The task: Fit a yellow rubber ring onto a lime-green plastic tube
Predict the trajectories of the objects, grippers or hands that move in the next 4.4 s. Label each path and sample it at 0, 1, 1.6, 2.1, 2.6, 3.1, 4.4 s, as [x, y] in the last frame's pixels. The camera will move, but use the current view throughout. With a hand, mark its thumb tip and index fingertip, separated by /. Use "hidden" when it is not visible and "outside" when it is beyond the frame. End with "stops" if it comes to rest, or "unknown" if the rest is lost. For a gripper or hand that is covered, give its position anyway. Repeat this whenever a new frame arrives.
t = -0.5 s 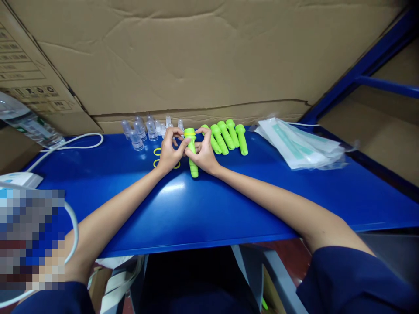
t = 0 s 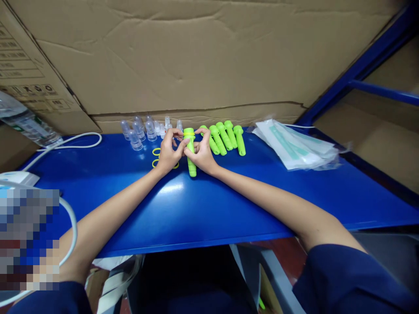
left hand: [192, 142]/[183, 137] [191, 141]/[185, 135] [188, 141]/[184, 137] [188, 139]/[184, 136] [188, 138]/[186, 135] [187, 137]/[182, 134] [185, 136]/[180, 134]
right hand: [179, 146]/[194, 136] [179, 147]/[193, 136] [178, 148]/[192, 138] [179, 147]/[189, 136] [180, 145]/[192, 134] [179, 146]/[193, 134] [183, 140]/[186, 138]

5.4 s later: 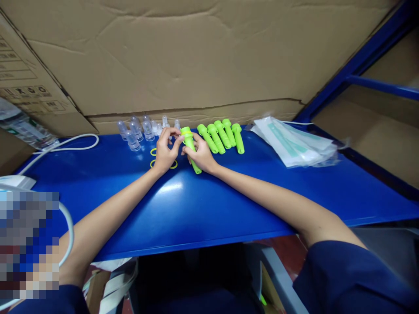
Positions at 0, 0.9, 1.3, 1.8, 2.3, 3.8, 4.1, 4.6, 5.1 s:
left hand: [184, 137]/[181, 136] [188, 140]/[182, 133] [189, 140]/[183, 138] [188, 140]/[184, 137] [187, 139]/[183, 133] [183, 137]/[180, 130] [182, 136]/[175, 129] [179, 135]/[185, 134] [175, 137]/[178, 132]
right hand: [181, 147]/[184, 134] [179, 143]/[191, 133] [180, 147]/[190, 137] [181, 147]/[187, 135] [180, 146]/[191, 131] [178, 144]/[190, 132] [183, 138]/[181, 134] [188, 139]/[183, 136] unknown

